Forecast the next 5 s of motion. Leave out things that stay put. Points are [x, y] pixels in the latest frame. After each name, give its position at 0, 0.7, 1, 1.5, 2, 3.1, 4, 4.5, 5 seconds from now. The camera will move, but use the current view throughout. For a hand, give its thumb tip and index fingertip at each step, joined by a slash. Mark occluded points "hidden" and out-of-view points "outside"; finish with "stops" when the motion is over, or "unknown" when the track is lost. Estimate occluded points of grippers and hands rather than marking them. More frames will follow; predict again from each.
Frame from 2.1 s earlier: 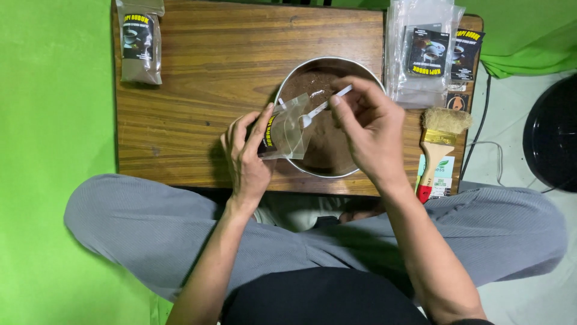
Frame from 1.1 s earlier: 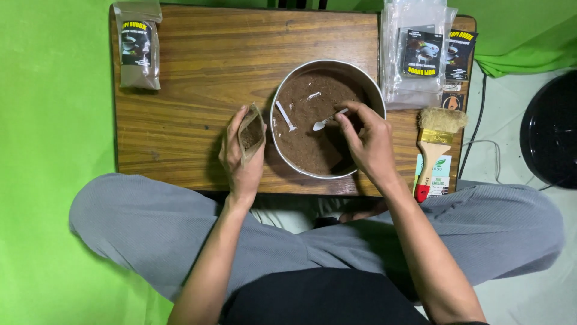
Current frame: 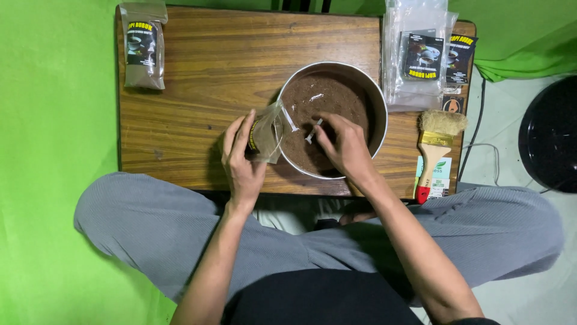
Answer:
clear coffee pouch with black and yellow label: [263, 135] [282, 142] [263, 140] [253, 147] [256, 142] [276, 141] [253, 137] [263, 138] [268, 139]
small white plastic spoon: [315, 131] [313, 130] [356, 116] [354, 118] [346, 123] [351, 115] [339, 112] [329, 119] [340, 115]
left hand: [269, 141]/[255, 113] [290, 143]/[277, 117] [272, 139]/[256, 113] [272, 140]/[256, 123] [271, 139]/[254, 119] [271, 149]/[269, 120] [269, 132]/[251, 111] [273, 139]/[257, 112] [265, 145]/[259, 118]
right hand: [316, 130]/[315, 117] [314, 130]/[314, 121] [372, 118]/[377, 108] [369, 118]/[374, 107] [355, 121]/[358, 112] [361, 108]/[365, 90] [350, 109]/[351, 100] [333, 117]/[334, 105] [352, 110]/[353, 96]

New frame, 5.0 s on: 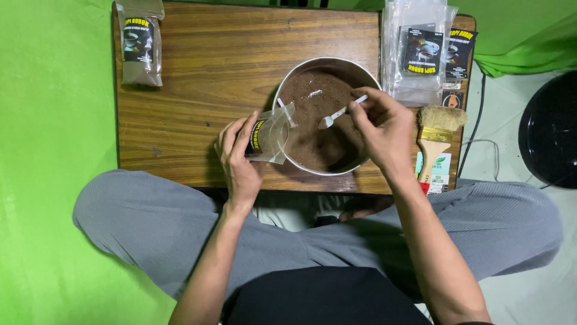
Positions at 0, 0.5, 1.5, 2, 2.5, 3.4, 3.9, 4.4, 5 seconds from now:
clear coffee pouch with black and yellow label: [268, 136] [273, 136] [260, 138] [261, 137] [271, 139] [253, 142] [261, 141] [271, 142] [254, 148]
small white plastic spoon: [341, 112] [316, 122] [342, 111] [331, 119] [303, 127] [339, 110] [326, 119] [345, 110] [366, 109]
left hand: [265, 143]/[258, 115] [269, 138]/[269, 111] [273, 135]/[255, 110] [268, 139]/[254, 113] [280, 140]/[267, 115] [271, 131]/[252, 112] [275, 138]/[254, 116] [281, 144]/[259, 118] [269, 139]/[249, 117]
right hand: [353, 107]/[354, 92] [331, 124]/[329, 119] [355, 109]/[356, 98] [341, 114]/[342, 100] [308, 126]/[306, 118] [350, 107]/[350, 98] [329, 116]/[329, 107] [356, 105]/[358, 86] [386, 109]/[390, 98]

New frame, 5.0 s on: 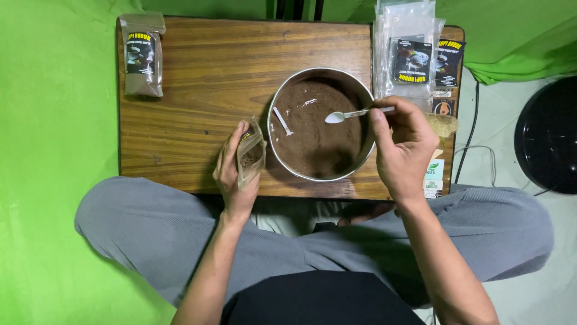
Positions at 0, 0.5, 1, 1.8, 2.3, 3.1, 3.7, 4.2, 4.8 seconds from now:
clear coffee pouch with black and yellow label: [250, 153] [255, 146] [256, 144] [259, 141] [264, 144] [270, 142] stops
small white plastic spoon: [356, 114] [343, 121] [341, 128] [332, 134] [280, 149] [298, 128] [297, 139] [299, 134] [292, 146]
left hand: [265, 145]/[244, 124] [271, 145]/[257, 126] [269, 146]/[257, 124] [270, 146]/[252, 117] [253, 147]/[253, 118] [255, 138]/[263, 119] [255, 135]/[266, 115] stops
right hand: [375, 113]/[379, 102] [359, 118]/[361, 108] [353, 125]/[354, 115] [352, 134]/[348, 126] [286, 152]/[284, 148] [311, 133]/[311, 124] [307, 145]/[306, 136] [304, 138]/[303, 130] [300, 151]/[296, 145]

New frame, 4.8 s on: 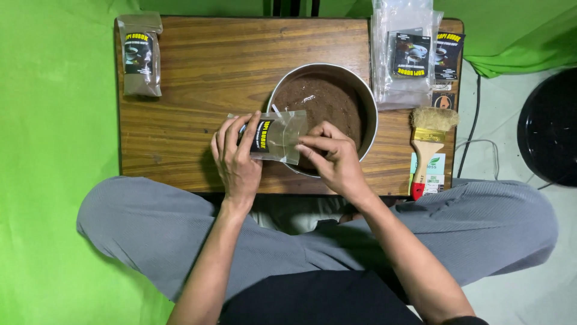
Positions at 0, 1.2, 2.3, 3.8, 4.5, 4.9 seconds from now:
clear coffee pouch with black and yellow label: [268, 136] [268, 139] [250, 132] [252, 136] [269, 134] [256, 133]
small white plastic spoon: [290, 144] [297, 144] [336, 127] [321, 124] [298, 130] [355, 118]
left hand: [252, 134]/[263, 111] [258, 142]/[259, 115] [264, 132]/[245, 113] [244, 130]/[253, 111] [258, 133]/[269, 112] [268, 134]/[248, 108]
right hand: [298, 149]/[294, 143] [316, 149]/[308, 147] [356, 134]/[353, 126] [317, 124]/[322, 116] [305, 132]/[307, 127] [366, 116]/[370, 112]

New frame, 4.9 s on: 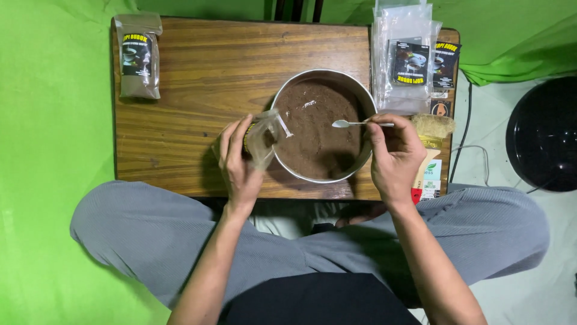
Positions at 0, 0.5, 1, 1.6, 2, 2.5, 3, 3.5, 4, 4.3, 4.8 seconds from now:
clear coffee pouch with black and yellow label: [259, 138] [244, 141] [236, 141] [252, 142] [264, 145] [242, 139] [245, 135] [244, 132] [238, 116] [238, 122] [238, 112]
small white plastic spoon: [359, 124] [351, 131] [331, 127] [347, 120] [287, 145] [338, 138] [341, 134] [338, 138] [336, 139] [335, 138] [337, 134]
left hand: [270, 139]/[252, 114] [263, 136]/[243, 122] [256, 139]/[237, 123] [264, 143]/[248, 119] [272, 146]/[260, 124] [264, 129]/[248, 116] [269, 126]/[250, 114] [261, 126]/[246, 114] [260, 118]/[247, 107] [266, 114]/[247, 100] [267, 111]/[243, 99]
right hand: [370, 122]/[374, 118] [360, 131]/[363, 125] [329, 125]/[331, 119] [360, 115]/[360, 108] [297, 142]/[291, 145] [345, 138]/[346, 135] [347, 135]/[349, 130] [343, 139]/[345, 134] stops

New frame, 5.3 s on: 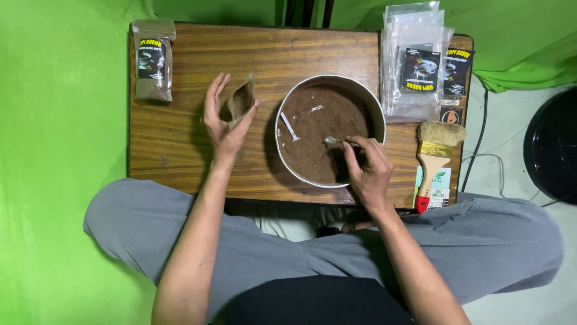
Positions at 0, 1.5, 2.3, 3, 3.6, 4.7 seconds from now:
clear coffee pouch with black and yellow label: [239, 102] [243, 105] [260, 99] [253, 103] stops
small white plastic spoon: [339, 141] [341, 140] [340, 140] [337, 143] [335, 141] [312, 132]
left hand: [259, 101]/[224, 76] [262, 116]/[244, 82] [249, 120]/[252, 89] [296, 140]/[297, 139] [294, 134]/[290, 125] [277, 160]/[286, 158]
right hand: [345, 142]/[346, 140] [346, 143]/[347, 140] [344, 141]/[345, 138] [342, 144]/[343, 140] [340, 143]/[342, 139] [322, 131]/[315, 131]

